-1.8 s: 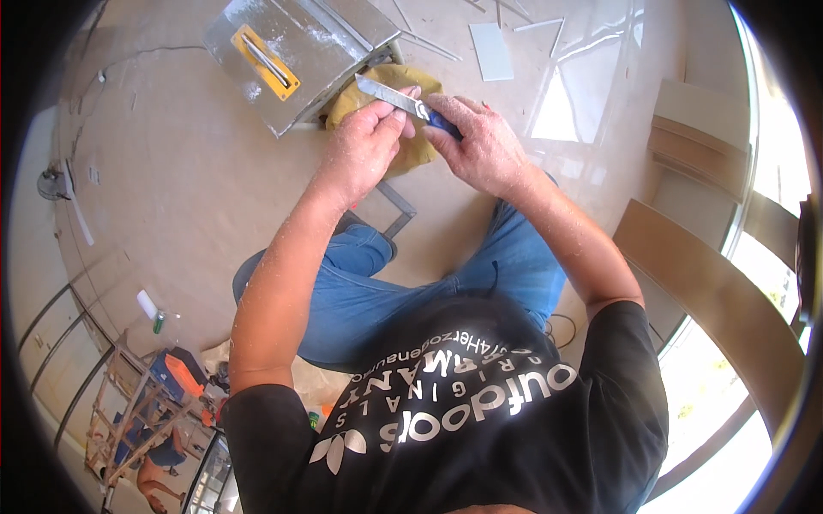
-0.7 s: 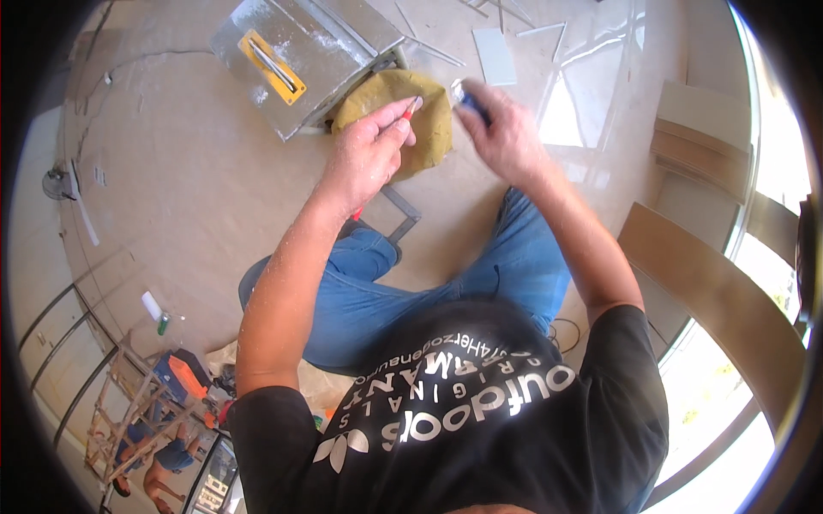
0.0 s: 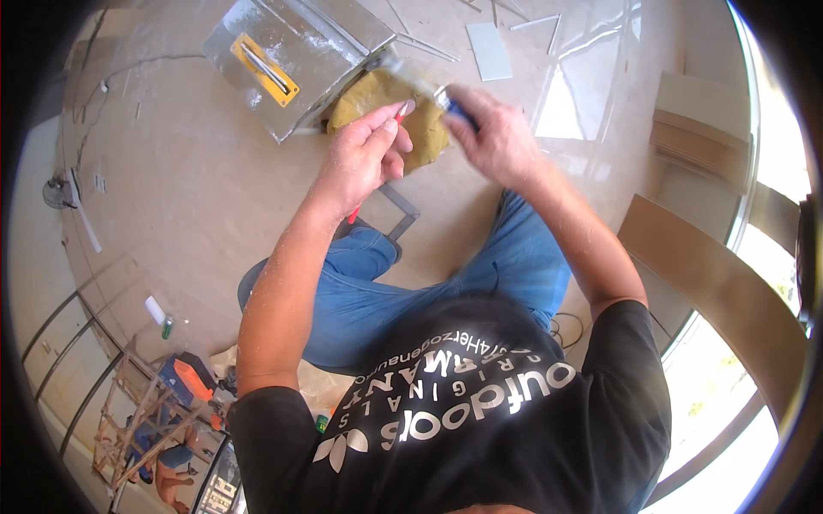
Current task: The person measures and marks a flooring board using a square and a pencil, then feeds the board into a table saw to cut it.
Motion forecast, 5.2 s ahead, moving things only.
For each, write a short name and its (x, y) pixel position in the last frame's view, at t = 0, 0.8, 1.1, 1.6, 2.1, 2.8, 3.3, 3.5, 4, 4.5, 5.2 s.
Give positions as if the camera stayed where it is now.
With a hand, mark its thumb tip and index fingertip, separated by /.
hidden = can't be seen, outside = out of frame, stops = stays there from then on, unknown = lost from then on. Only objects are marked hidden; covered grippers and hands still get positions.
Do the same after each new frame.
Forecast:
blue-handled utility knife: (438, 95) (415, 118) (449, 100) (417, 122) (433, 112) (427, 121) (445, 91) (421, 121) (486, 88) (427, 72) (427, 72)
red carpenter pencil: (382, 154) (354, 206) (383, 160) (355, 210) (379, 169) (377, 172) (381, 162) (377, 173) (366, 168) (431, 141) (701, 280)
left hand: (396, 119)/(413, 107) (394, 125)/(409, 113) (392, 120)/(409, 109) (391, 124)/(409, 112) (397, 130)/(410, 113) (394, 128)/(409, 116) (394, 123)/(413, 110) (390, 126)/(409, 113) (385, 123)/(400, 112) (433, 108)/(431, 88) (706, 194)/(711, 172)
right hand: (447, 115)/(449, 88) (431, 142)/(428, 111) (453, 114)/(454, 89) (429, 141)/(427, 113) (441, 135)/(442, 109) (440, 134)/(441, 108) (449, 110)/(454, 91) (431, 138)/(433, 113) (483, 102)/(492, 98) (470, 121)/(466, 109) (674, 287)/(690, 275)

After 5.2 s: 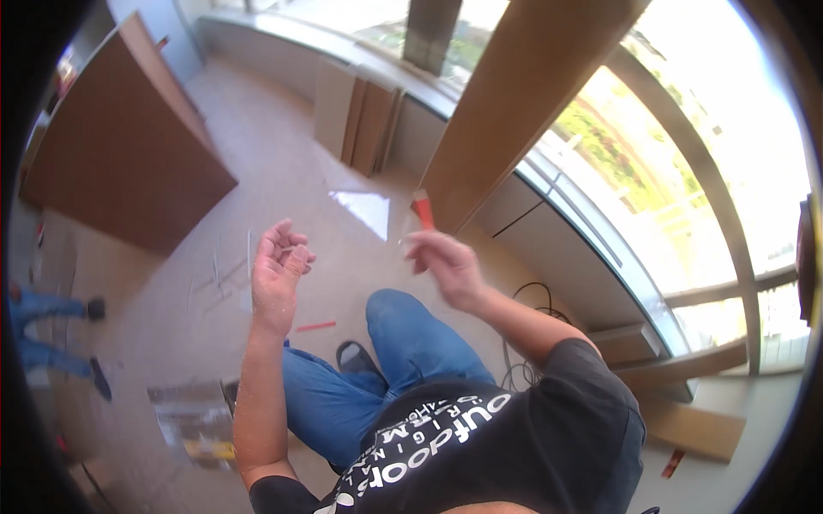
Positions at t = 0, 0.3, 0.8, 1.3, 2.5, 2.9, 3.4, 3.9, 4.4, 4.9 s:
red carpenter pencil: (423, 216) (626, 177) (690, 95) (622, 58) hidden (674, 60) (662, 43) hidden hidden hidden
stack of brown flooring boards: (527, 84) (527, 84) (527, 84) (585, 60) (532, 143) (598, 212) (588, 238) (596, 225) (605, 193) (613, 168)
left hand: (300, 248)/(294, 223) (371, 144)/(374, 128) (482, 54)/(472, 40) (515, 67)/(515, 60) (396, 130)/(421, 144) (408, 172)/(420, 184) (435, 188)/(444, 198) (429, 218)/(440, 220) (443, 197)/(451, 199) (446, 204)/(453, 206)
right hand: (424, 256)/(409, 239) (617, 168)/(619, 159) (662, 67)/(687, 80) (610, 38)/(637, 44) (599, 9)/(625, 17) outside/(676, 18) (684, 25)/(685, 20) (731, 52)/(687, 23) outside outside

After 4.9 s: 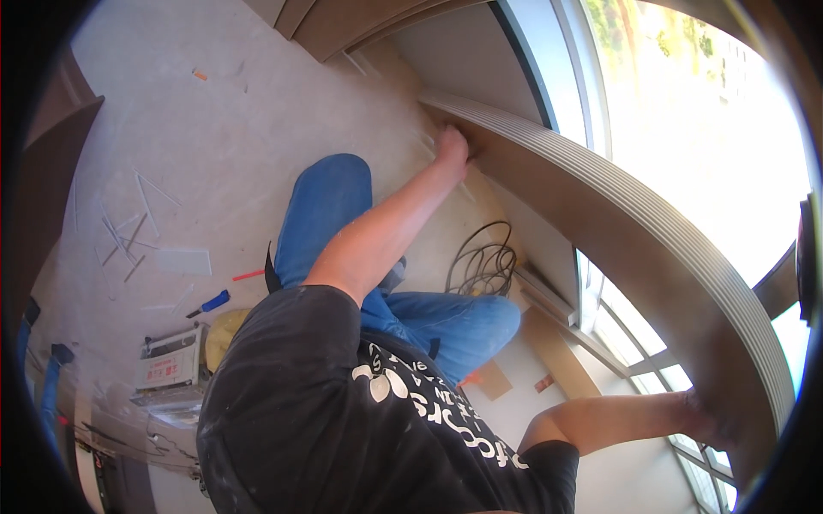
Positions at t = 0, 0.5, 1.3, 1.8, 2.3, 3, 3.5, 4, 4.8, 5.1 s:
red carpenter pencil: hidden hidden hidden (732, 368) (721, 364) (692, 446) outside hidden hidden hidden
stack of brown flooring boards: (649, 251) (646, 248) (697, 286) (770, 400) hidden hidden hidden hidden hidden hidden
left hand: (449, 127)/(456, 124) (454, 126)/(460, 123) (484, 86)/(478, 62) unknown
right hand: (746, 436)/(764, 409) (748, 419)/(767, 387) (717, 391)/(727, 366) (751, 369)/(750, 357) (744, 358)/(745, 353) (694, 440)/(711, 435) outside/(701, 506) unknown

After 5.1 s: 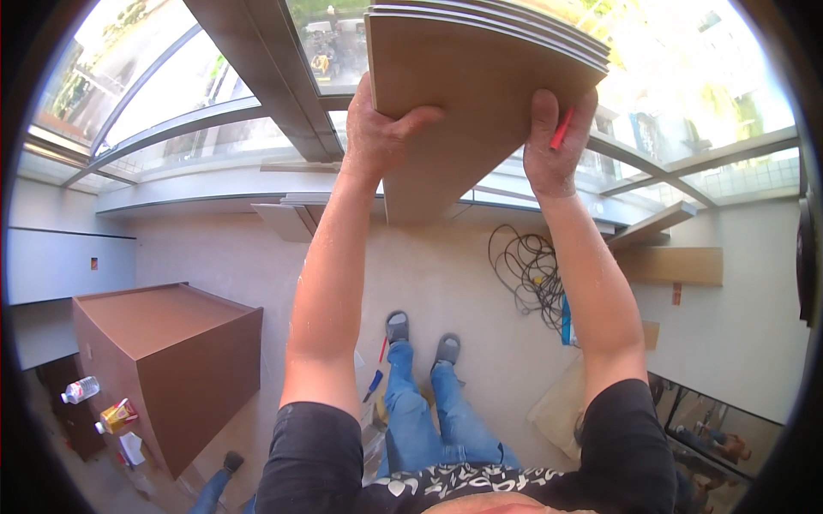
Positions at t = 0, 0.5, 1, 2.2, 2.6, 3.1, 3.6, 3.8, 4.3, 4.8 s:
red carpenter pencil: (562, 128) (632, 204) (563, 155) (633, 128) (653, 135) (605, 130) (568, 139) (567, 136) (552, 139) (547, 133)
stack of brown flooring boards: (463, 103) (460, 121) (457, 112) (471, 108) (473, 110) (465, 114) (469, 125) (472, 125) (455, 128) (451, 124)
left hand: (444, 111)/(406, 77) (438, 125)/(404, 91) (446, 129)/(405, 93) (434, 125)/(403, 93) (425, 130)/(407, 106) (407, 132)/(392, 91) (432, 117)/(415, 69) (426, 124)/(413, 76) (420, 126)/(402, 97) (419, 120)/(402, 105)
right hand: (544, 96)/(566, 64) (615, 208)/(608, 156) (531, 130)/(538, 100) (590, 115)/(598, 103) (603, 126)/(625, 115) (546, 137)/(597, 89) (533, 112)/(558, 82) (540, 104)/(545, 71) (510, 114)/(535, 87) (502, 108)/(524, 85)

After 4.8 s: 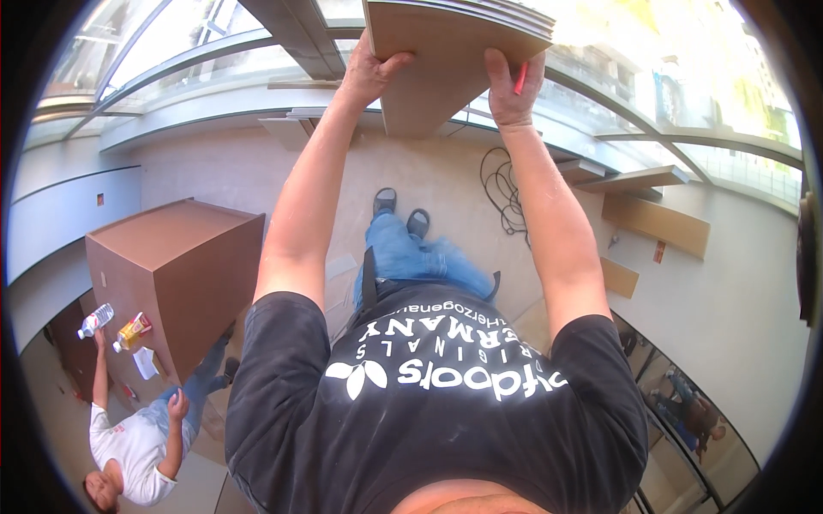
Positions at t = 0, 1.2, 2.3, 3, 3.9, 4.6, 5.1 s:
red carpenter pencil: (521, 77) (630, 95) (668, 143) (647, 79) (522, 74) (574, 73) (518, 72)
stack of brown flooring boards: (444, 62) (460, 36) (443, 48) (435, 59) (455, 60) (458, 49) (452, 45)
brown flooring board: hidden (493, 63) (607, 84) (587, 58) (592, 52) stops
left hand: (418, 57)/(406, 42) (426, 45)/(407, 28) (404, 36)/(392, 29) (396, 45)/(389, 40) (427, 28)/(408, 18) (436, 36)/(408, 16) (438, 32)/(412, 17)
right hand: (484, 55)/(509, 37) (589, 78)/(607, 68) (667, 109)/(664, 111) (645, 60)/(648, 66) (490, 69)/(509, 42) (541, 61)/(561, 43) (496, 67)/(507, 44)

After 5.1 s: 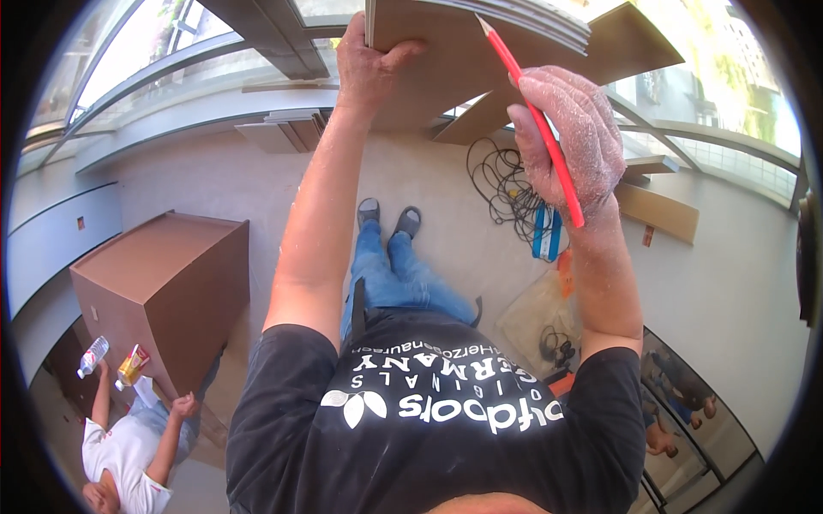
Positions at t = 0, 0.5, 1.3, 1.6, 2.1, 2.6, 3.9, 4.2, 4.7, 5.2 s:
red carpenter pencil: (535, 116) (525, 113) (528, 120) (510, 116) (602, 104) (608, 98) (732, 161) (687, 126) (673, 98) (603, 101)
stack of brown flooring boards: (444, 54) (439, 67) (438, 68) (433, 68) (458, 63) (458, 61) (449, 56) (443, 51) (428, 55) (444, 62)
brown flooring board: hidden hidden hidden hidden hidden hidden (618, 105) (590, 91) (592, 75) (586, 86)
left hand: (428, 40)/(397, 22) (420, 40)/(401, 20) (420, 41)/(392, 28) (420, 39)/(393, 26) (415, 42)/(389, 28) (411, 54)/(388, 30) (408, 38)/(391, 24) (399, 38)/(381, 25) (385, 41)/(370, 30) (397, 38)/(386, 21)
right hand: (508, 104)/(526, 83) (497, 95)/(513, 76) (505, 94)/(512, 81) (500, 91)/(506, 78) (571, 89)/(582, 65) (584, 68)/(592, 59) (735, 128)/(733, 123) (684, 102)/(685, 100) (668, 80)/(673, 81) (573, 96)/(596, 80)

